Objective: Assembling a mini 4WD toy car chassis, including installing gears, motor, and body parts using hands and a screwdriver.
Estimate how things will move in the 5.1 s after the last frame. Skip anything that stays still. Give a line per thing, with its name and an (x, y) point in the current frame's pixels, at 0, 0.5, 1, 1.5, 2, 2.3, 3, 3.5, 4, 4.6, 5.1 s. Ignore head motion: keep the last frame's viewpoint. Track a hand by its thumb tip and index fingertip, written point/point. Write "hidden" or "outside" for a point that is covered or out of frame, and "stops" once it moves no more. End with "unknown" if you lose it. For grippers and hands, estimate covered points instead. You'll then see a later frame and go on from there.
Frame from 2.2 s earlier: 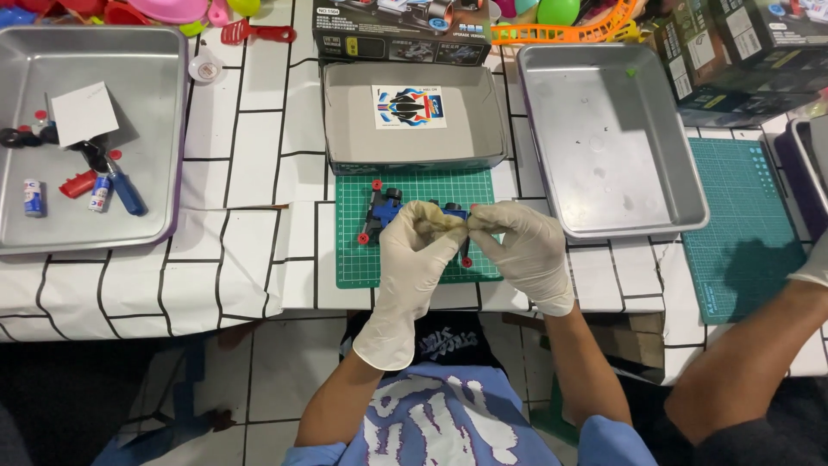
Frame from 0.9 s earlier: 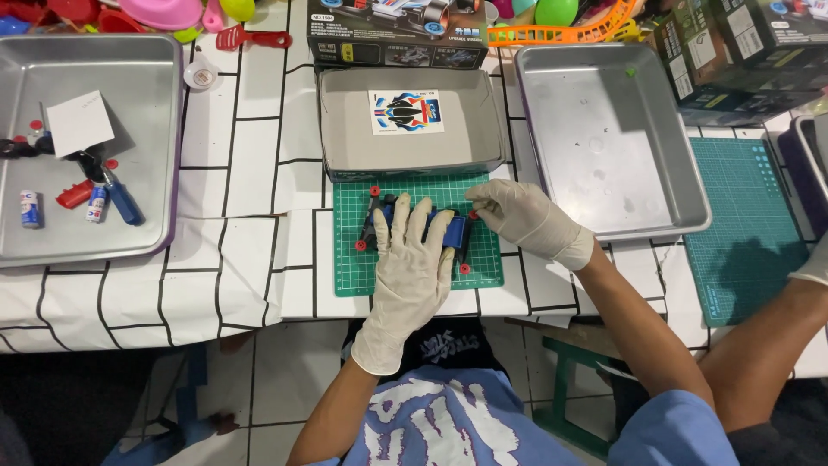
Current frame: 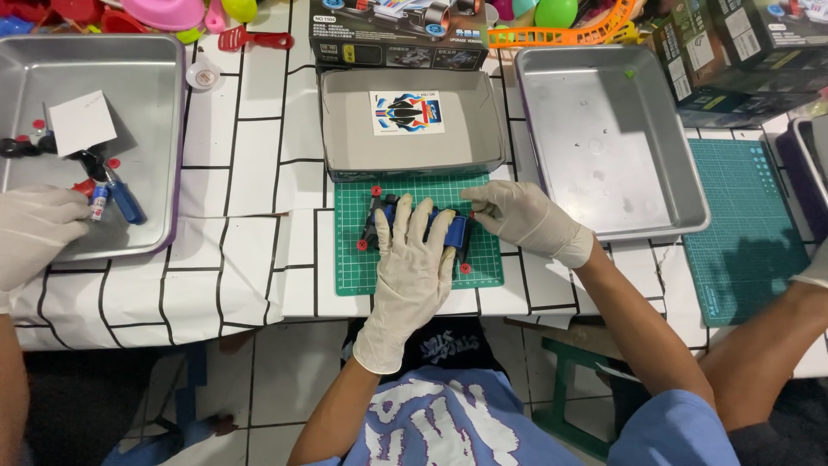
right hand: (479, 216)/(467, 197) (478, 214)/(465, 199) (480, 213)/(465, 194) (477, 213)/(464, 198) (478, 214)/(463, 196) (595, 125)/(586, 104) (585, 132)/(576, 119) (487, 243)/(477, 224) (476, 251)/(470, 233) stops

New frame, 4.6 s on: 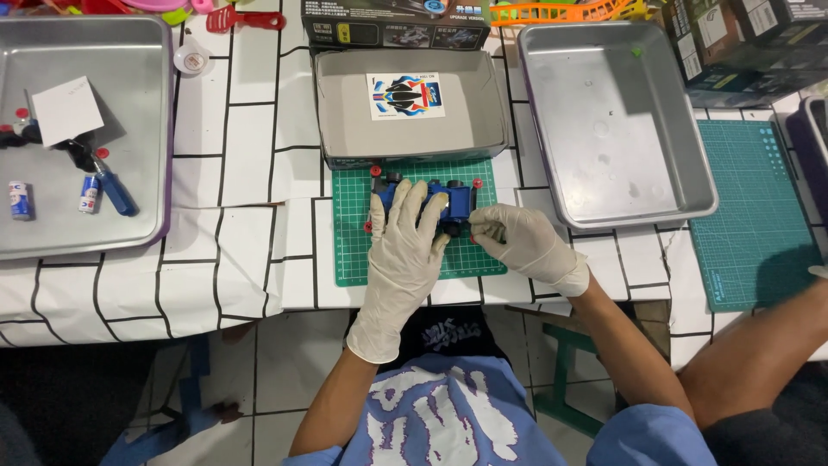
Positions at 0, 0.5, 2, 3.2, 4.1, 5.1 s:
right hand: (473, 239)/(469, 222) (478, 236)/(470, 222) (480, 237)/(473, 227) (479, 239)/(471, 225) (479, 236)/(469, 225) (611, 107)/(612, 100)

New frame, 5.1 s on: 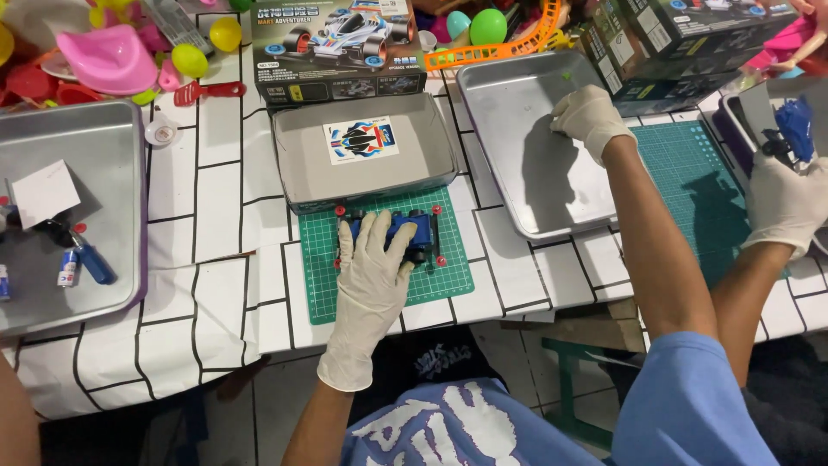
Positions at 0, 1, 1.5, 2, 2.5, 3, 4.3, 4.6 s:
blue mini 4WD toy car: (391, 237) (384, 252) stops
left hand: (405, 260)/(412, 229) (374, 270)/(398, 253) (372, 274)/(388, 255) (346, 275)/(375, 270) (373, 272)/(354, 249) (418, 282)/(368, 239) (381, 297)/(369, 247) (383, 297)/(370, 249)
right hand: (553, 125)/(553, 119) (559, 125)/(558, 108) (562, 115)/(559, 106) (576, 120)/(562, 116) (428, 206)/(411, 199) (399, 207)/(394, 199) (427, 216)/(418, 206) (429, 221)/(421, 214)

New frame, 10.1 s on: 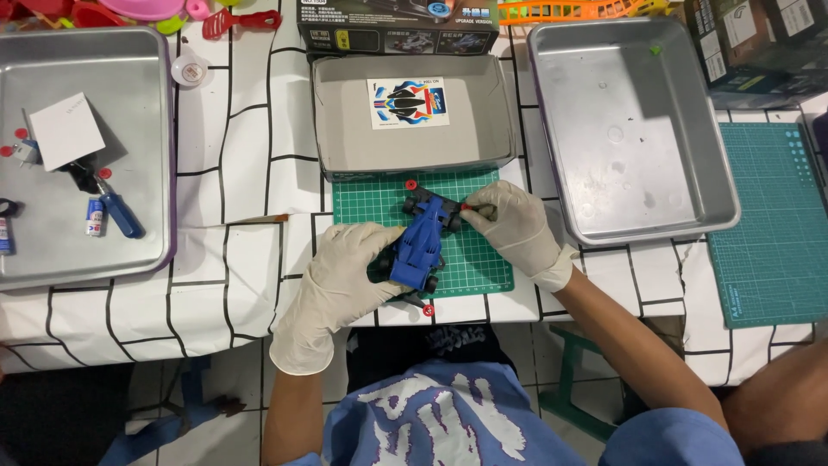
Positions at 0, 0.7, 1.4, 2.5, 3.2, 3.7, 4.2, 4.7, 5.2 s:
blue mini 4WD toy car: (420, 243) (420, 243) (421, 242) (420, 255) (430, 248) (433, 255) (420, 250) stops
left hand: (413, 286)/(403, 237) (409, 285)/(404, 236) (409, 286)/(405, 237) (389, 297)/(395, 241) (457, 293)/(403, 228) (433, 296)/(416, 220) (409, 288)/(404, 216) stops
right hand: (463, 212)/(468, 202) (475, 203)/(468, 196) (473, 207)/(467, 199) (655, 142)/(659, 161) (644, 141)/(646, 135) (592, 153)/(596, 144) (485, 250)/(476, 234) (481, 247)/(475, 237) (490, 252)/(479, 246)

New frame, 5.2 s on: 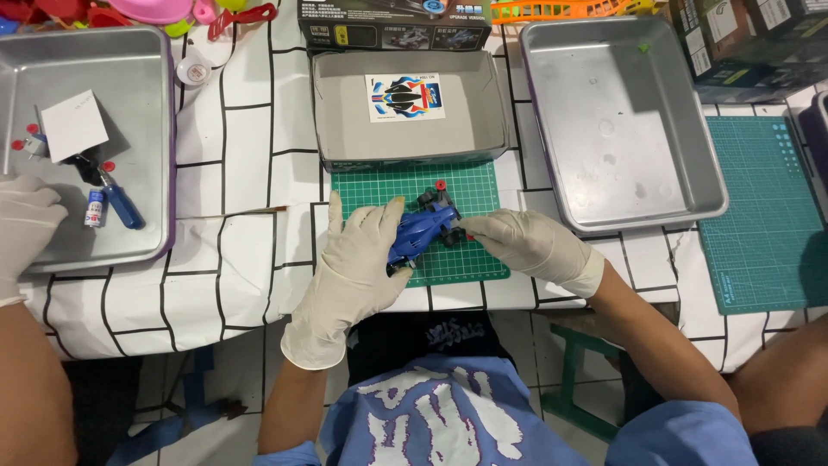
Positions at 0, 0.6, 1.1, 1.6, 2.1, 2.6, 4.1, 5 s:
right hand: (484, 236)/(474, 230) (474, 235)/(462, 220) (472, 236)/(455, 213) (478, 233)/(460, 212) (478, 233)/(463, 224) (475, 237)/(461, 224) (478, 232)/(465, 225) (627, 108)/(619, 92)

